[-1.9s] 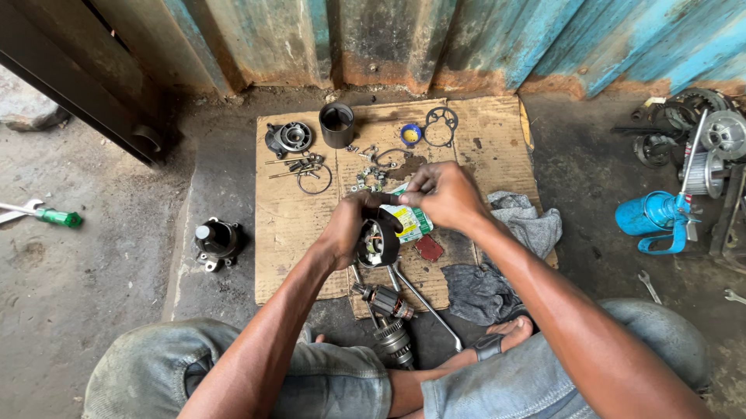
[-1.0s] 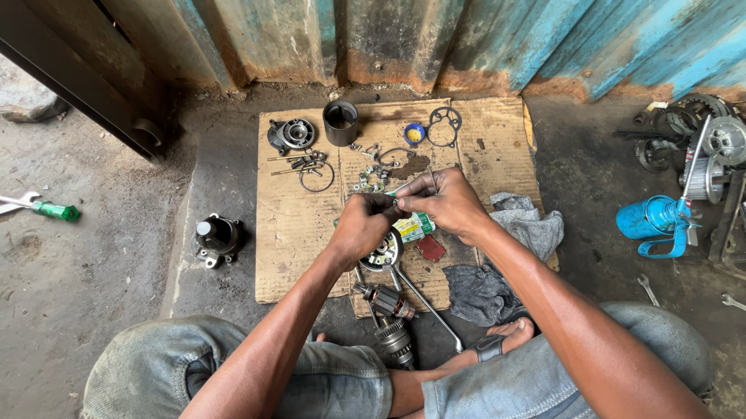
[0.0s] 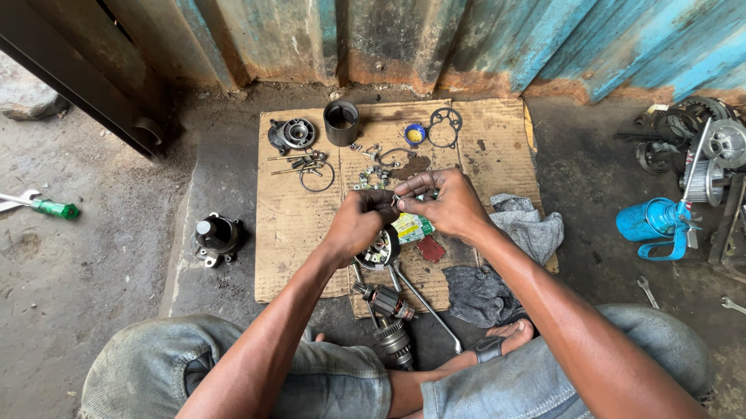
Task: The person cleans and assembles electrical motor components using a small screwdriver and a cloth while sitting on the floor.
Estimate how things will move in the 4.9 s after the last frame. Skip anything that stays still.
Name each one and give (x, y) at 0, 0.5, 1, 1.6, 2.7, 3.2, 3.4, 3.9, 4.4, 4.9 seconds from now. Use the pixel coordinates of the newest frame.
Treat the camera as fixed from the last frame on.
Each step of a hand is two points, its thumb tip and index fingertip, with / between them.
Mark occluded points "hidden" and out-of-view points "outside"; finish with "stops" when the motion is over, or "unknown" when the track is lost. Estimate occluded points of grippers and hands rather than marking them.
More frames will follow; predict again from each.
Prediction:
round black motor end cap with brush holder: (378, 247) (381, 247) (378, 249) (365, 195) (374, 198) (374, 198) (375, 200) (378, 199) stops
small green screwdriver: hidden hidden hidden (450, 198) (437, 180) (427, 187) hidden hidden hidden hidden
left hand: (396, 212)/(403, 207) (401, 211)/(404, 210) (390, 222)/(400, 220) (366, 203)/(373, 184) (381, 207)/(369, 178) (382, 207)/(382, 176) (383, 208)/(382, 179) (390, 210)/(386, 180) (393, 214)/(389, 187) (395, 209)/(388, 185)
right hand: (399, 208)/(400, 194) (400, 204)/(399, 191) (405, 216)/(400, 212) (431, 175)/(424, 173) (406, 199)/(407, 190) (407, 195)/(408, 185) (403, 200)/(401, 190) (399, 213)/(394, 189) (409, 217)/(400, 197) (404, 212)/(402, 195)

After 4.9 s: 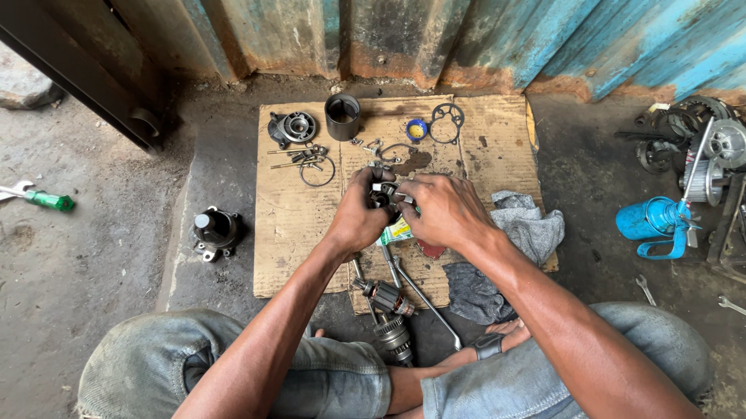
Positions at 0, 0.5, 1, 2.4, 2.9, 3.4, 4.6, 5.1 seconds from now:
small green screwdriver: hidden (418, 204) (418, 204) (405, 184) (401, 197) (403, 201) stops
left hand: (398, 205)/(391, 181) (395, 221)/(398, 185) (387, 208)/(392, 182) (385, 207)/(387, 191) (387, 209)/(385, 191) (383, 213)/(387, 195) stops
right hand: (407, 209)/(405, 191) (414, 220)/(405, 176) (415, 211)/(406, 197) (420, 205)/(403, 193) (399, 203)/(398, 185) (414, 203)/(406, 176) (407, 208)/(398, 160) (408, 203)/(405, 168)

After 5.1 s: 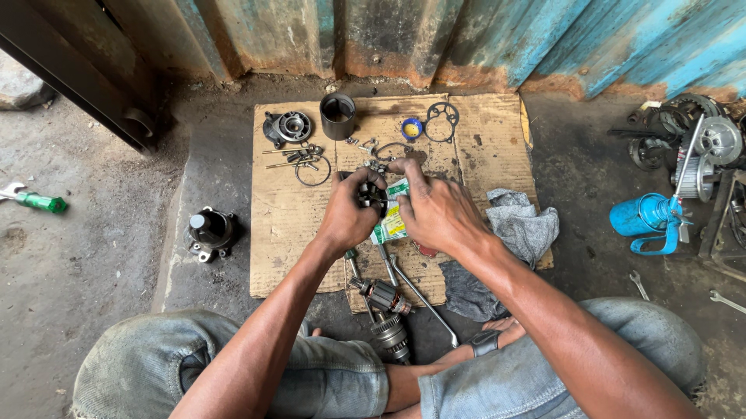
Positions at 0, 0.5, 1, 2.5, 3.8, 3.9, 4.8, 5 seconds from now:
round black motor end cap with brush holder: (371, 198) (373, 201) (371, 202) (369, 201) (372, 199) (371, 200) (336, 184) (333, 184)
small green screwdriver: (396, 200) (395, 204) (397, 206) (396, 204) (394, 205) (393, 207) (388, 223) (389, 227)
long green-handled screwdriver: (352, 262) (352, 262) (352, 262) (352, 262) (352, 262) (352, 262) (352, 262) (345, 247)
left hand: (377, 206)/(382, 190) (381, 215)/(383, 194) (379, 217)/(380, 194) (377, 203)/(380, 193) (376, 201)/(380, 195) (378, 199)/(379, 193) (330, 186)/(337, 172) (324, 184)/(332, 169)
right hand: (404, 200)/(401, 165) (403, 197)/(396, 163) (410, 206)/(393, 163) (404, 210)/(392, 162) (403, 196)/(398, 172) (410, 199)/(402, 177) (394, 212)/(382, 203) (347, 249)/(354, 224)

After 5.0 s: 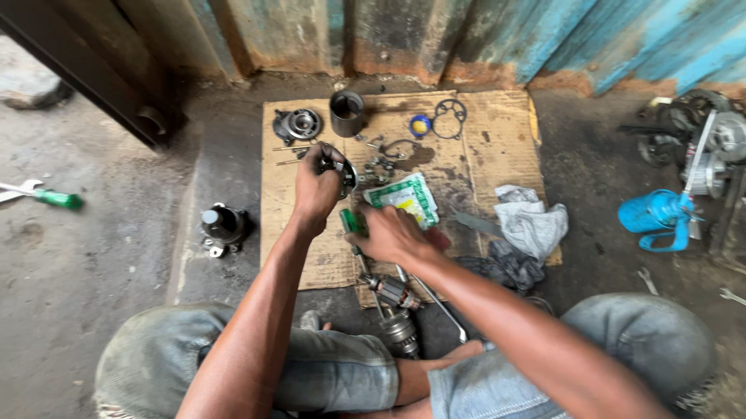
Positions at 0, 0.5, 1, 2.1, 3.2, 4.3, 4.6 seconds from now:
round black motor end cap with brush holder: (342, 175) (347, 207) (352, 218) (349, 220) (352, 227) stops
long green-handled screwdriver: (354, 236) (424, 211) (432, 210) (420, 216) (410, 205) (410, 214) (410, 214)
left hand: (333, 174)/(341, 160) (344, 211)/(353, 198) (353, 241)/(360, 200) (347, 243)/(363, 220) (345, 243)/(366, 215) (350, 243)/(363, 220) (353, 243)/(364, 216)
right hand: (355, 239)/(361, 215) (434, 201)/(430, 189) (446, 205)/(437, 206) (437, 212)/(430, 213) (414, 224)/(416, 213) (418, 223)/(419, 232) (422, 231)/(420, 217)

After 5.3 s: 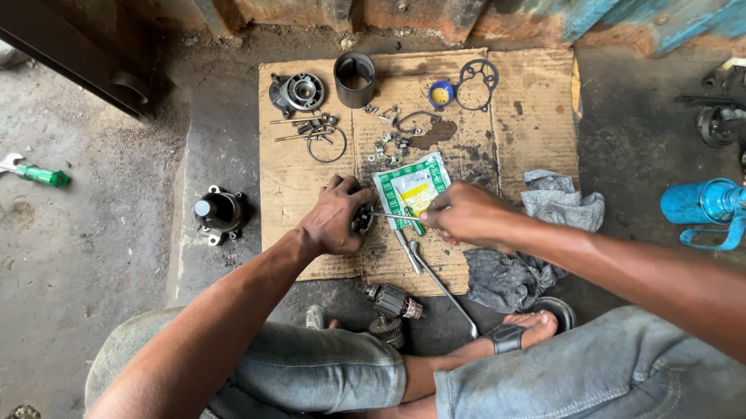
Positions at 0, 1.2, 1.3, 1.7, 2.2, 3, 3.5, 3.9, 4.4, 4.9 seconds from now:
left hand: (356, 234)/(372, 202) (354, 224)/(366, 203) (355, 225)/(366, 202) (356, 220)/(361, 199) (355, 218)/(359, 197) (359, 227)/(364, 203) (365, 229)/(369, 205) stops
right hand: (421, 221)/(428, 220) (422, 231)/(427, 223) (424, 230)/(428, 223) (427, 231)/(422, 221) (443, 222)/(418, 208) (434, 212)/(416, 201) (435, 229)/(436, 227) (463, 224)/(428, 204) (444, 232)/(424, 210) (443, 242)/(420, 216)

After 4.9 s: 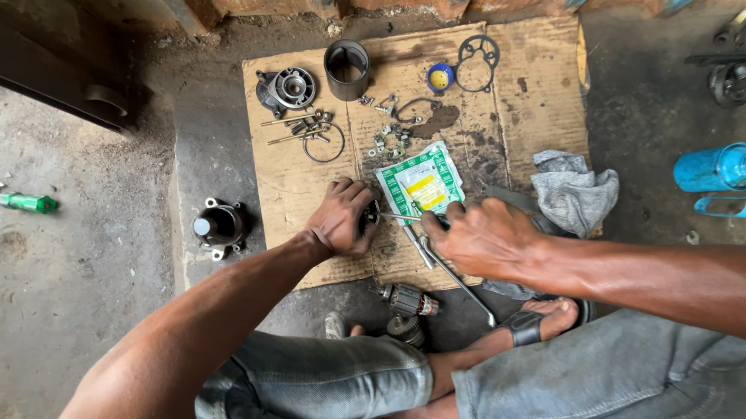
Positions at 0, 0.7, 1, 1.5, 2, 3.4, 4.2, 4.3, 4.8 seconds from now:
round black motor end cap with brush holder: (368, 215) (362, 212) (363, 214) (346, 207) (349, 208) (365, 213) (366, 217) (367, 216) (377, 212)
long green-handled screwdriver: (422, 219) (413, 215) (418, 218) (397, 211) (438, 211) (449, 222) (455, 212) (454, 207) (459, 220)
left hand: (370, 225)/(372, 196) (361, 225)/(367, 194) (362, 227)/(368, 197) (356, 215)/(360, 190) (352, 238)/(343, 180) (366, 225)/(377, 211) (370, 203)/(373, 201) (368, 204)/(375, 202) (384, 199)/(378, 197)
right hand: (453, 235)/(427, 209) (440, 229)/(418, 210) (451, 232)/(428, 212) (405, 215)/(411, 218) (441, 220)/(436, 208) (461, 241)/(454, 215) (467, 231)/(460, 207) (467, 226)/(460, 206) (461, 240)/(456, 217)

